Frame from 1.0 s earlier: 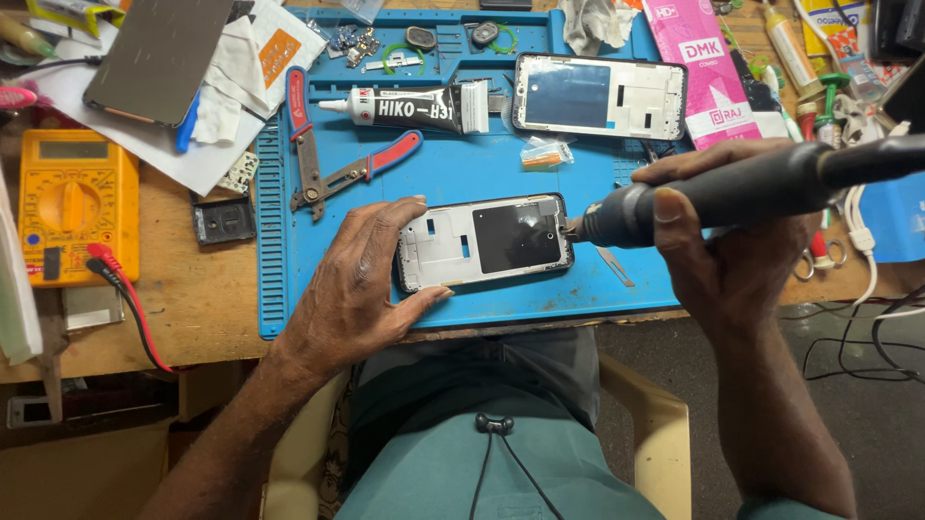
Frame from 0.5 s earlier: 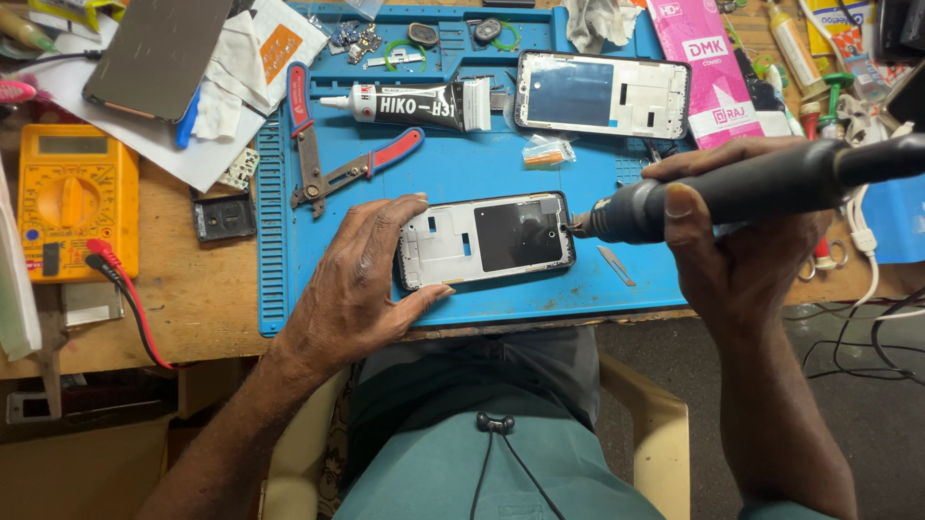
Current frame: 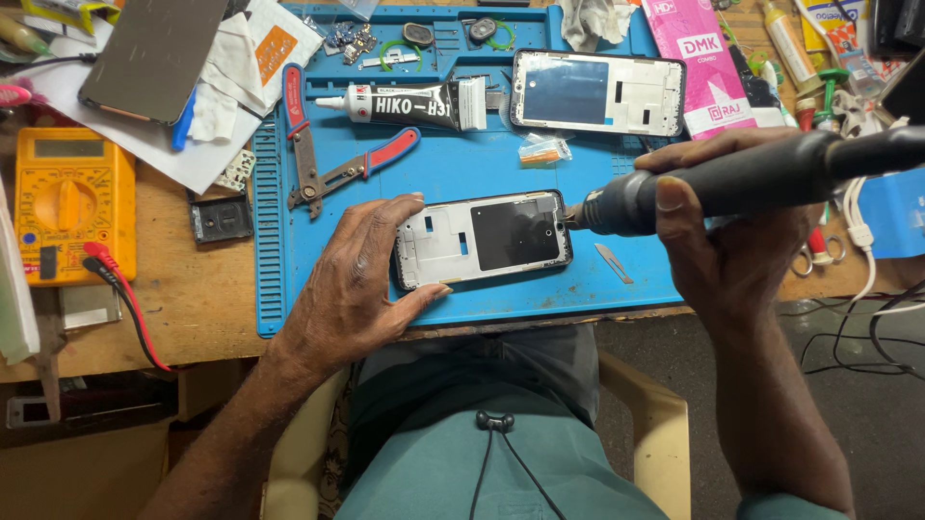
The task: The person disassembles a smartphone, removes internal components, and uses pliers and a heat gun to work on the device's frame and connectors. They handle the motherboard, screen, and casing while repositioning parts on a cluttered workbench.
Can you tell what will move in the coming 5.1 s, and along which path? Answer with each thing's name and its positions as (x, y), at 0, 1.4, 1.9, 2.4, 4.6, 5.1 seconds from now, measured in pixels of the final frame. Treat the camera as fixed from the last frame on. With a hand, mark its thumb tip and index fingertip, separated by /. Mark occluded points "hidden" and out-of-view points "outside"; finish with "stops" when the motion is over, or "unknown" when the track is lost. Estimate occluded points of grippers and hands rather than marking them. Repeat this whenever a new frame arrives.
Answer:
right hand: (660, 196)/(705, 154) (655, 195)/(706, 156) (658, 198)/(706, 156) (655, 200)/(705, 159) outside unknown

